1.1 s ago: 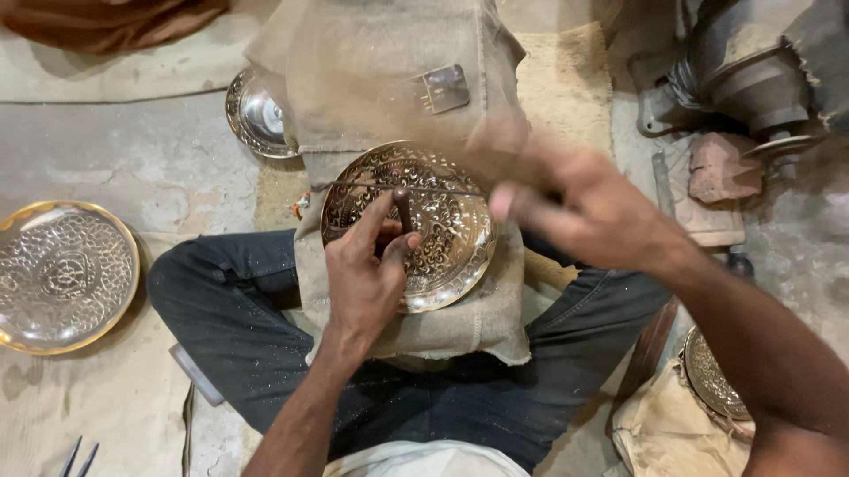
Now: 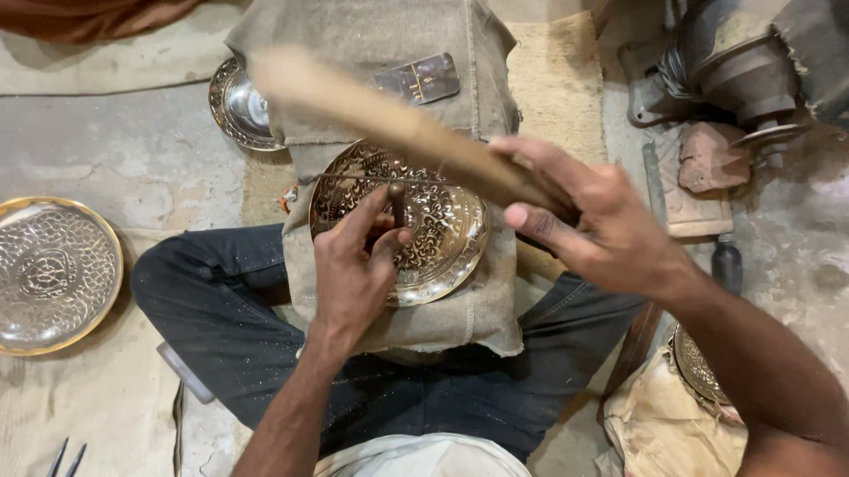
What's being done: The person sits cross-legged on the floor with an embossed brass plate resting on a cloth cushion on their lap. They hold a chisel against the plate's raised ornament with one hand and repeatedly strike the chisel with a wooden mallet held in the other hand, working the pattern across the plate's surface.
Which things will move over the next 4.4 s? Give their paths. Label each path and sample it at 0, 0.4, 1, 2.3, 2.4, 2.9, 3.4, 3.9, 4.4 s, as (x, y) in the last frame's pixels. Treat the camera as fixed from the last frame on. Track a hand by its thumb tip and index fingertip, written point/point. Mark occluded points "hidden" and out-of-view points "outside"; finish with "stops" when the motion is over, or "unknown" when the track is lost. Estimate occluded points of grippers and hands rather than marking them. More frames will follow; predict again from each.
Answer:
long wooden mallet stick: (418, 139) (413, 145) (433, 162) (432, 181) (427, 198) (525, 105) (522, 102) (506, 155) (462, 198)
small metal chisel: (397, 208) (399, 212) (406, 218) (404, 222) (402, 231) (177, 277) (170, 265) (377, 237) (394, 242)
left hand: (394, 229)/(398, 199) (394, 233)/(402, 198) (399, 238)/(403, 193) (397, 247)/(404, 217) (399, 244)/(406, 222) (201, 295)/(177, 255) (194, 271)/(169, 249) (385, 266)/(385, 221) (391, 265)/(401, 219)
right hand: (504, 218)/(487, 161) (516, 230)/(490, 176) (526, 245)/(518, 175) (519, 240)/(498, 182) (521, 247)/(502, 188) (487, 230)/(514, 201) (497, 219)/(524, 194) (510, 275)/(533, 242) (522, 282)/(535, 216)

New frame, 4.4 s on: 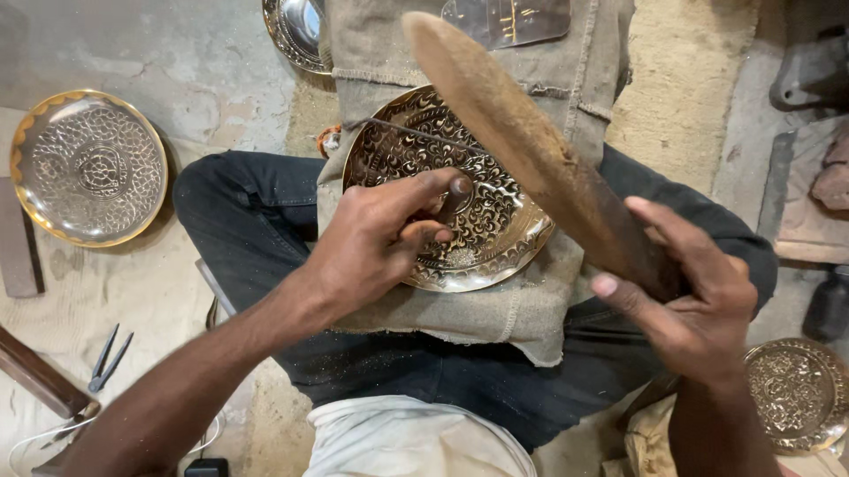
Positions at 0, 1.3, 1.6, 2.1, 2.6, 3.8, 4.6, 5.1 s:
long wooden mallet stick: (544, 162) (517, 184) (552, 154) (539, 155) (511, 167) (661, 149) (675, 185) (597, 227)
small metal chisel: (452, 201) (456, 202) (465, 199) (467, 201) (467, 202) (477, 204) stops
left hand: (444, 227)/(466, 176) (449, 221)/(466, 189) (443, 220)/(472, 172) (435, 217)/(472, 186) (426, 213)/(480, 177) (432, 211)/(492, 178) (452, 220)/(490, 185) (450, 221)/(497, 183)
right hand: (594, 277)/(634, 202) (607, 277)/(622, 202) (597, 281)/(620, 201) (593, 292)/(610, 219) (597, 270)/(621, 202) (604, 314)/(648, 245) (612, 332)/(662, 264) (608, 338)/(648, 273)

